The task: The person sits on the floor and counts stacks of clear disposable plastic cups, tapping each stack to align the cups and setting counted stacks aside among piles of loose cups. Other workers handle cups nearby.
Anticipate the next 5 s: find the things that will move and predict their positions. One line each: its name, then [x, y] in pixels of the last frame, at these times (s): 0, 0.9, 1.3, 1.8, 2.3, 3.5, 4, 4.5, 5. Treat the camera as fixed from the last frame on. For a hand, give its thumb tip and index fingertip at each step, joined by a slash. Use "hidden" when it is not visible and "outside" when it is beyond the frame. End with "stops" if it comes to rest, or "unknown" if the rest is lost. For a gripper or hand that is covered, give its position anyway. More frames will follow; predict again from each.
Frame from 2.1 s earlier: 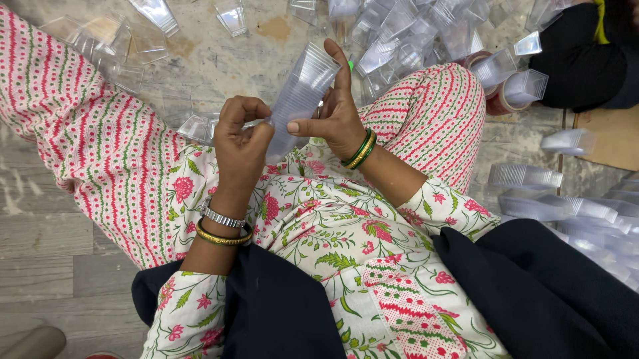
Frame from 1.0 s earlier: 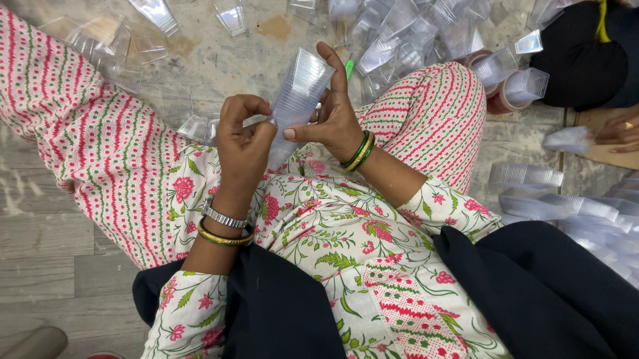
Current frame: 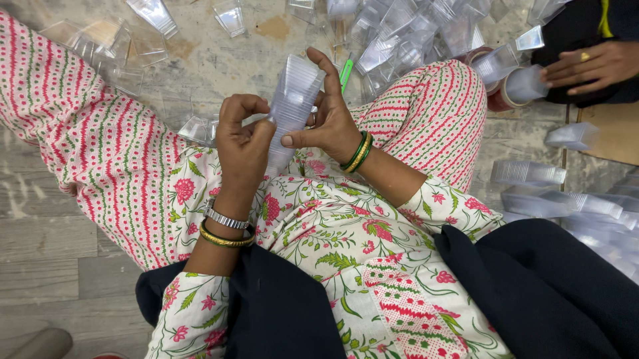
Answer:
tall stack of clear plastic cups: [292, 110] [288, 114] [288, 116] [285, 118] [284, 120] [284, 133] [272, 128] [270, 124] [538, 61]
stack of clear plastic cups: hidden hidden hidden hidden hidden [299, 77] [312, 61] stops
left hand: [267, 122]/[265, 109] [267, 118]/[263, 106] [268, 119]/[265, 109] [268, 113]/[260, 109] [266, 115]/[260, 105] [270, 118]/[272, 123] [248, 97]/[254, 81] [232, 96]/[254, 78] [187, 92]/[209, 77]
right hand: [285, 140]/[313, 50] [284, 148]/[306, 55] [283, 148]/[304, 57] [283, 152]/[300, 61] [282, 153]/[297, 63] [306, 99]/[310, 79] [315, 79]/[320, 66] [282, 144]/[289, 61] [497, 90]/[586, 20]

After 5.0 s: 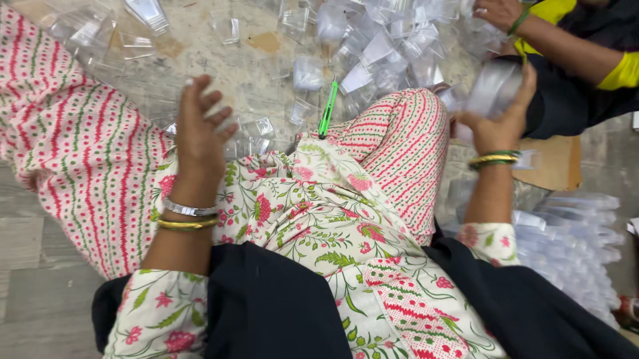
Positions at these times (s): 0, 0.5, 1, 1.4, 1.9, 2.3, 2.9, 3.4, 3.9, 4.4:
stack of clear plastic cups: [308, 75] [308, 75] [308, 75] [307, 68] [234, 92] [235, 91] [236, 86] [233, 78] [213, 73] [178, 65]
left hand: [189, 86]/[206, 77] [179, 80]/[185, 78] [185, 75]/[189, 75] [200, 64]/[201, 64] [237, 63]/[244, 63] [245, 74]/[241, 68] [229, 58]/[239, 52] [233, 59]/[225, 34] [220, 63]/[197, 45] [192, 52]/[158, 39]
right hand: [460, 116]/[526, 67] [440, 214]/[436, 194] [447, 197]/[452, 192] [300, 84]/[312, 70] [283, 34]/[289, 17] [289, 34]/[297, 7] [349, 55]/[347, 42] [237, 35]/[242, 39] [205, 31]/[204, 37] outside

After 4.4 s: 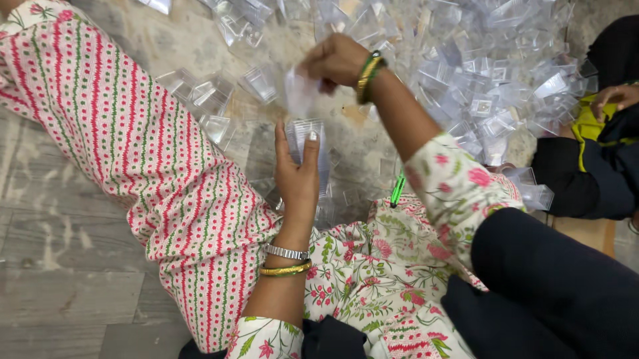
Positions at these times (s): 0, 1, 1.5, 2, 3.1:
stack of clear plastic cups: [308, 155] [282, 141] [287, 140] [289, 141] [421, 234]
left hand: [315, 138]/[280, 117] [289, 138]/[253, 118] [292, 138]/[256, 120] [257, 143]/[260, 114] [302, 190]/[329, 181]
right hand: [303, 76]/[296, 69] [288, 35]/[269, 35] unknown

